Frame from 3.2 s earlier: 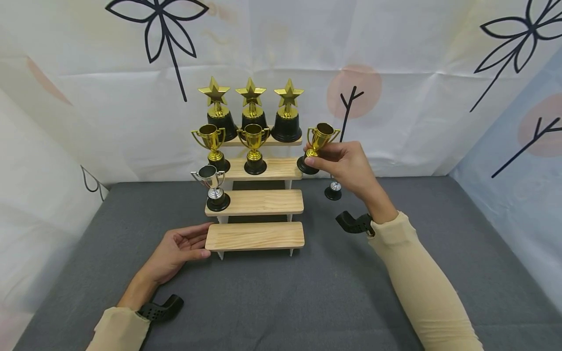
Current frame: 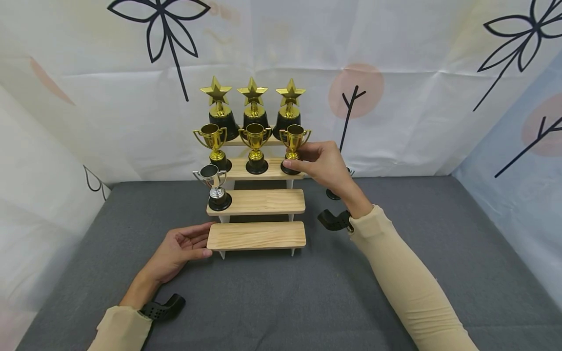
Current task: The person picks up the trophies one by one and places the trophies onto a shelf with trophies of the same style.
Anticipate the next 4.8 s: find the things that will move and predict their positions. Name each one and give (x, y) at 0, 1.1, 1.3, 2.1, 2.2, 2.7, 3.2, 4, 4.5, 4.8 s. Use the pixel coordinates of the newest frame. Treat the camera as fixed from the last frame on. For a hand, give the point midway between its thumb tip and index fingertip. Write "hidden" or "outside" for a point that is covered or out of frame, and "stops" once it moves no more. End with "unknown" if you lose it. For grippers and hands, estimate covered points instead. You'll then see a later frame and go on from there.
right hand: (285, 159) (301, 158) (308, 161) (327, 173) (329, 172) (343, 166) (354, 163) (348, 175) (340, 181) (338, 182)

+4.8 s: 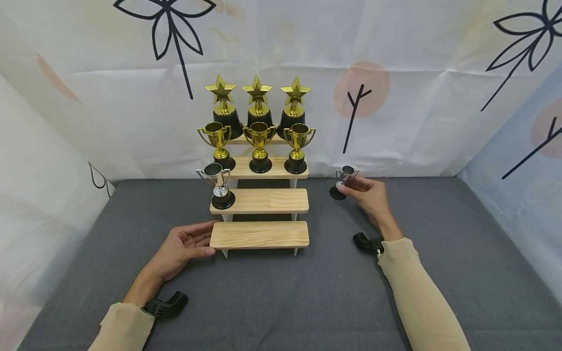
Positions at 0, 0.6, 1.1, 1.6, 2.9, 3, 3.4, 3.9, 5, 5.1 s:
silver cup trophy: (343, 181) (342, 181) (342, 181) (342, 181) (346, 178) (346, 177) (346, 174) (345, 169) (340, 168) (338, 168)
right hand: (342, 182) (340, 184) (339, 185) (338, 187) (340, 184) (340, 183) (340, 180) (338, 176) (333, 176) (332, 176)

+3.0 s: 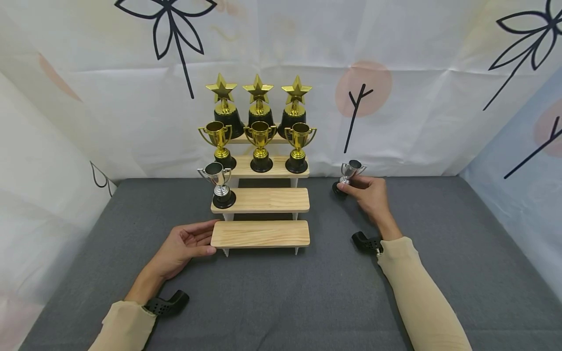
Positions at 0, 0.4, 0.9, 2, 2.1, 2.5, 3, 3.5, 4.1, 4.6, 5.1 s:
silver cup trophy: (347, 176) (347, 173) (347, 169) (342, 168) (340, 168) (336, 171) (331, 173) (322, 176) (313, 181) (301, 183) (290, 181)
right hand: (341, 183) (341, 179) (339, 176) (334, 176) (333, 176) (327, 178) (323, 180) (316, 184) (306, 189) (294, 191) (282, 189)

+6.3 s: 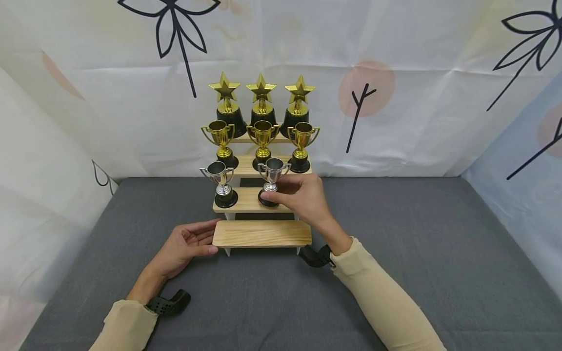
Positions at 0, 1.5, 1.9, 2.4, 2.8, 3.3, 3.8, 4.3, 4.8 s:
right hand: (264, 190) (256, 191) (256, 191) (257, 191) (261, 190) (278, 193) (293, 195) (319, 195) (344, 192)

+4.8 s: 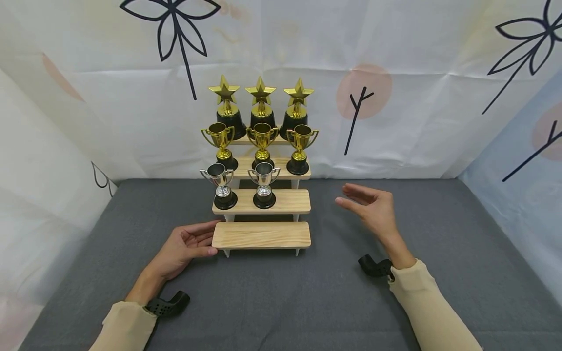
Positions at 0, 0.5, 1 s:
left hand: (214, 237) (212, 238) (194, 206)
right hand: (342, 193) (361, 190) (370, 189)

